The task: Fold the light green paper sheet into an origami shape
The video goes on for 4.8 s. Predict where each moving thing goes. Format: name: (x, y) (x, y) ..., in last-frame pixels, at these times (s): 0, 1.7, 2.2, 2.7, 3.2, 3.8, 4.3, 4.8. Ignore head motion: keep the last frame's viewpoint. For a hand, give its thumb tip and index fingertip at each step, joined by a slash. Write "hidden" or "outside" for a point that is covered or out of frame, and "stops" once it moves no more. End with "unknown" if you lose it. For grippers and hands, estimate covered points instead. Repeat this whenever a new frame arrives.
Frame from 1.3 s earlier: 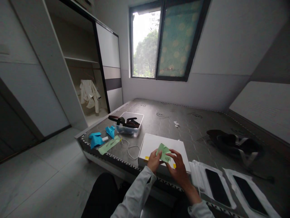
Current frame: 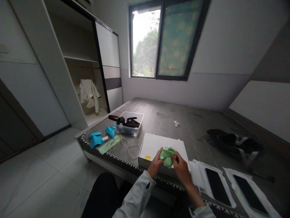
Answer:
light green folded paper: (168, 156) (160, 157) (166, 159) (164, 157) (164, 157) (170, 159) stops
right hand: (171, 153)/(169, 148) (168, 164)/(163, 149) (170, 163)/(173, 147) (169, 160)/(167, 156) (168, 167)/(165, 154) (178, 164)/(171, 154) (175, 158)/(171, 157) (177, 157)/(176, 152)

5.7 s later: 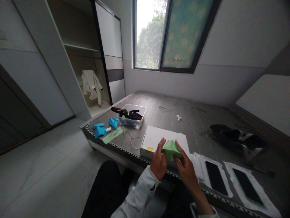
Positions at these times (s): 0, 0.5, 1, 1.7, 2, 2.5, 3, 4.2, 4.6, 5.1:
light green folded paper: (171, 150) (169, 156) (171, 155) (172, 154) (173, 155) (172, 156) (171, 156) (173, 152) stops
left hand: (165, 151)/(165, 139) (170, 156)/(168, 140) (163, 154)/(169, 146) (163, 153)/(170, 152) (166, 154)/(174, 149) (166, 153)/(171, 149) (168, 149)/(168, 147) (168, 152)/(169, 155) (167, 149)/(166, 146) (173, 156)/(170, 146)
right hand: (174, 154)/(176, 141) (172, 159)/(171, 144) (176, 158)/(173, 146) (179, 157)/(174, 148) (179, 159)/(173, 148) (178, 155)/(175, 152) (177, 153)/(175, 150) (180, 159)/(176, 149) (176, 153)/(175, 146) (171, 157)/(169, 147)

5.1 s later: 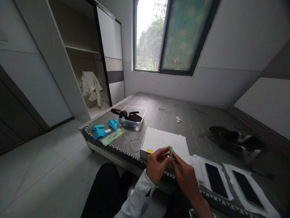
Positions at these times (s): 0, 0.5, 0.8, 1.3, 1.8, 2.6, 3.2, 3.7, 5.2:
light green folded paper: (171, 153) (169, 155) (169, 158) (171, 160) (169, 155) (171, 155) (171, 155) (172, 156) (169, 157)
left hand: (173, 158)/(170, 148) (171, 155)/(170, 149) (165, 156)/(170, 151) (164, 155)/(170, 153) (163, 150)/(164, 151) (162, 150)/(164, 148) (160, 151)/(162, 151) (161, 153)/(164, 150) (168, 156)/(165, 153)
right hand: (170, 159)/(169, 149) (171, 160)/(169, 149) (172, 159)/(169, 151) (174, 156)/(173, 150) (179, 154)/(177, 153) (181, 158)/(181, 157) (181, 158)/(181, 157) (183, 157)/(182, 158) (174, 158)/(175, 155)

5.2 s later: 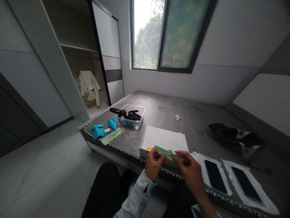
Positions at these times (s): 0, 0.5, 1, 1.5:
light green folded paper: (169, 154) (170, 157) (168, 158) (174, 147)
left hand: (168, 154)/(165, 150) (169, 156)/(168, 157) (161, 154)/(160, 154) (166, 146)/(166, 142)
right hand: (174, 155)/(175, 153) (173, 156)/(171, 155) (178, 156)/(176, 162) (183, 150)/(183, 148)

